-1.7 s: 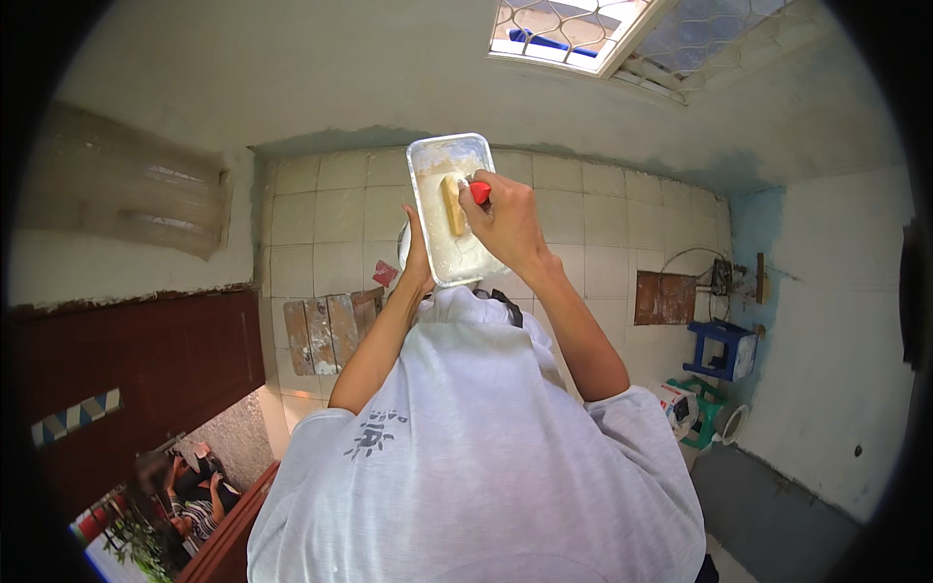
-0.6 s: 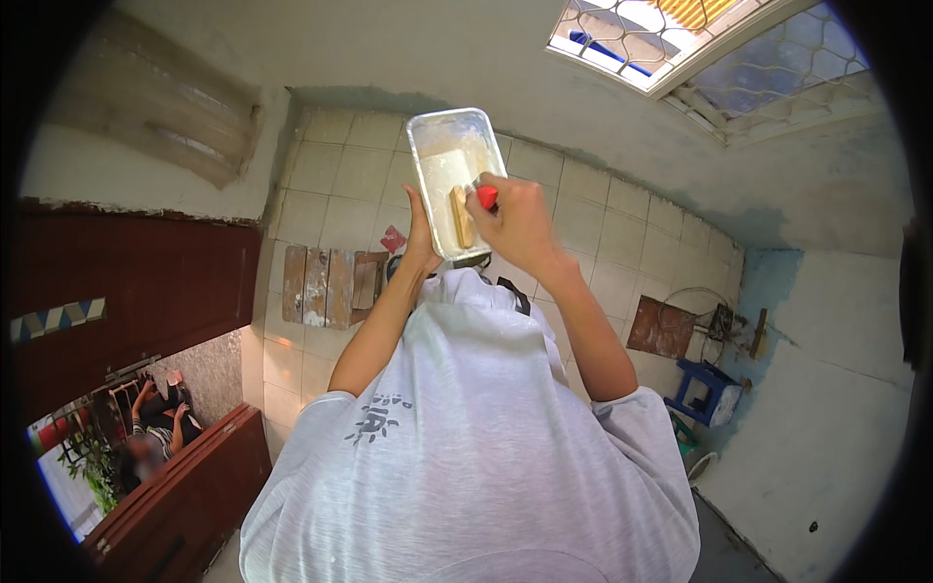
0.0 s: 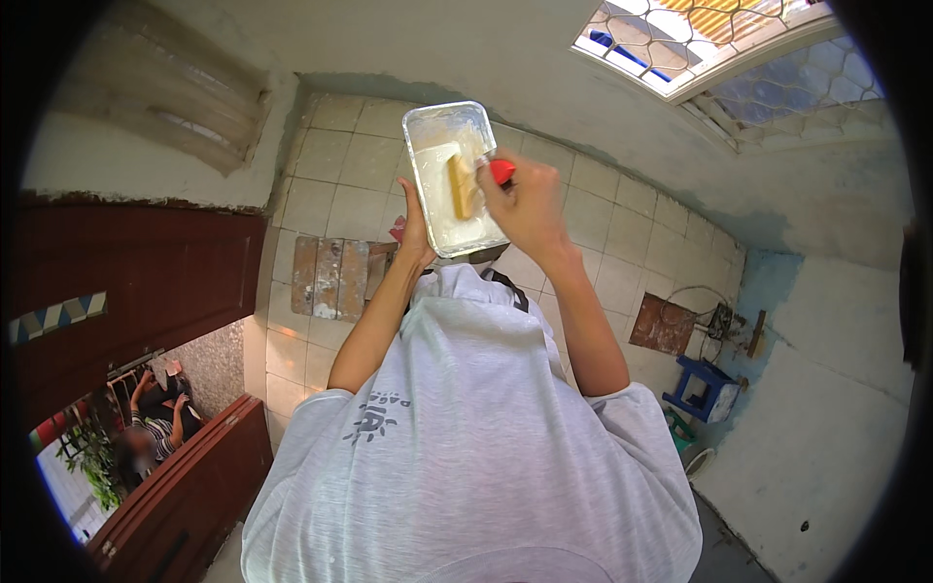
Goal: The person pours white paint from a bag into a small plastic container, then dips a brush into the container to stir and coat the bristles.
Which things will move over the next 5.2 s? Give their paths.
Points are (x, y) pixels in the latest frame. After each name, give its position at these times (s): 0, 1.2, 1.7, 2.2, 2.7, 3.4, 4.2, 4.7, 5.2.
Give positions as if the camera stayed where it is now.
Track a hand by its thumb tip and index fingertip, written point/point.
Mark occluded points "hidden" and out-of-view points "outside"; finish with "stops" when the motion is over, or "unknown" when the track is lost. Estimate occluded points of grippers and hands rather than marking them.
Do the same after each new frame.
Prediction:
clear rectangular plastic container: (456, 179) (413, 160) (395, 162) (380, 167) (398, 176) (428, 181) (437, 172) (439, 165) (429, 148)
paintbrush with red-tipped handle: (469, 182) (391, 142) (351, 160) (335, 176) (362, 183) (417, 193) (411, 181) (418, 175) (412, 157)
left hand: (397, 178)/(454, 166) (353, 148)/(411, 146) (340, 149)/(399, 149) (328, 159)/(384, 157) (345, 160)/(403, 168) (392, 161)/(438, 175) (393, 151)/(441, 165) (390, 140)/(445, 153) (373, 129)/(439, 136)
right hand: (481, 171)/(493, 176) (396, 133)/(410, 143) (349, 144)/(366, 149) (328, 160)/(349, 169) (361, 168)/(376, 182) (427, 181)/(433, 199) (414, 167)/(424, 177) (420, 158)/(431, 176) (416, 136)/(432, 155)

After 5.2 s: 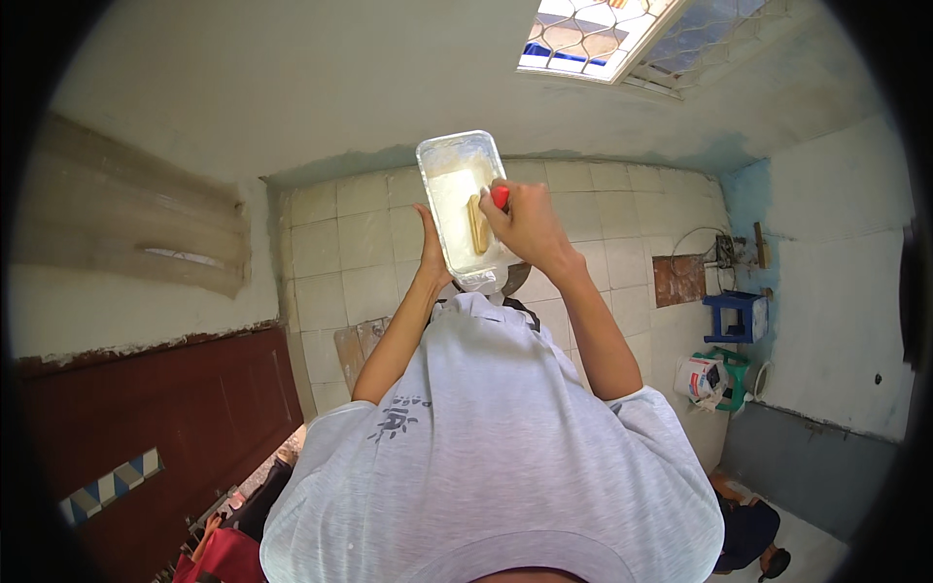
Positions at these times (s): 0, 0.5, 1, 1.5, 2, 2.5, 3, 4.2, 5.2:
clear rectangular plastic container: (468, 206) (462, 217) (488, 216) (513, 217) (506, 216) (494, 213) (502, 209) stops
paintbrush with red-tipped handle: (484, 217) (473, 212) (515, 208) (543, 210) (548, 201) (537, 200) (528, 201) (527, 229) (545, 180)
left hand: (413, 203)/(468, 191) (402, 216)/(459, 200) (433, 219)/(480, 201) (462, 219)/(500, 201) (459, 220)/(492, 203) (450, 221)/(486, 205) (453, 215)/(493, 198) (450, 216)/(491, 203) (457, 211)/(497, 199)
right hand: (483, 197)/(500, 210) (477, 193)/(489, 204) (514, 191)/(527, 203) (539, 198)/(549, 207) (554, 190)/(557, 197) (530, 186)/(540, 194) (531, 185)/(538, 190) (520, 213)/(528, 217) (552, 166)/(561, 179)

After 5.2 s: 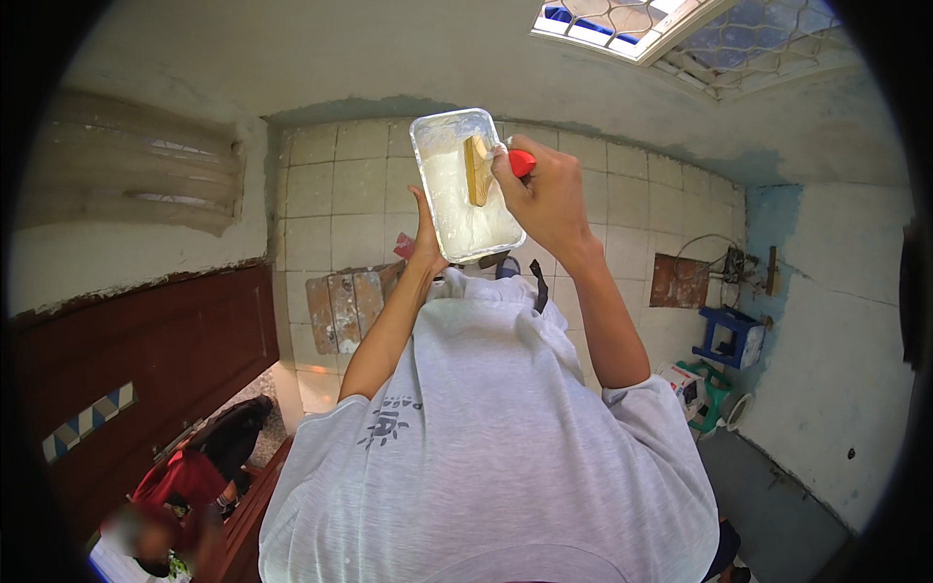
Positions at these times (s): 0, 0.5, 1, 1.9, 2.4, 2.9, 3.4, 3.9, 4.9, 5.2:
clear rectangular plastic container: (466, 185) (476, 190) (486, 194) (466, 179) (467, 184) (465, 188) (469, 199) (492, 206) (549, 211) (574, 221)
paintbrush with red-tipped handle: (485, 169) (481, 195) (500, 195) (471, 198) (462, 190) (468, 187) (479, 187) (510, 193) (578, 227) (612, 207)
right hand: (495, 153)/(509, 169) (480, 187)/(492, 190) (529, 201)/(525, 191) (500, 210)/(487, 193) (490, 196)/(479, 177) (495, 202)/(486, 181) (503, 206)/(498, 188) (535, 221)/(526, 197) (600, 232)/(596, 221) (622, 218)/(618, 207)

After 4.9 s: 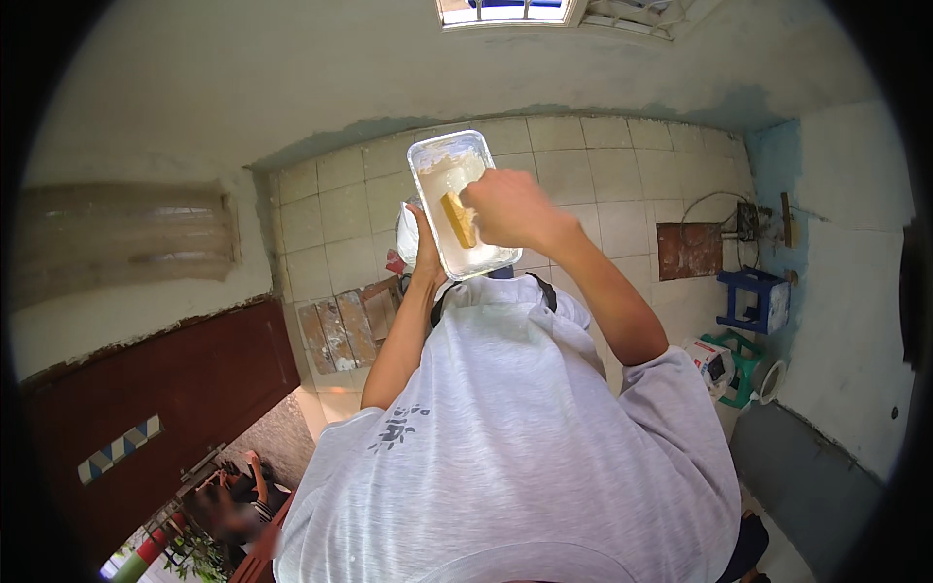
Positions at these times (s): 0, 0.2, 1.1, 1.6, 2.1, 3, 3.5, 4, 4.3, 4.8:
clear rectangular plastic container: (461, 206) (489, 210) (478, 210) (476, 210) (473, 211) (491, 215) (482, 211) (476, 216) (486, 219) (477, 248)
paintbrush with red-tipped handle: (464, 217) (497, 186) (488, 213) (491, 223) (498, 221) (483, 211) (502, 214) (485, 205) (501, 236) (497, 254)
left hand: (412, 201)/(457, 185) (430, 202)/(477, 187) (424, 204)/(470, 190) unknown
right hand: (491, 216)/(485, 206) (512, 195)/(506, 184) (521, 215)/(502, 205) (527, 224)/(509, 214) (532, 223)/(513, 209) (505, 224)/(496, 219) (519, 216)/(513, 207) (518, 216)/(502, 199) (531, 235)/(520, 223) (529, 268)/(519, 250)

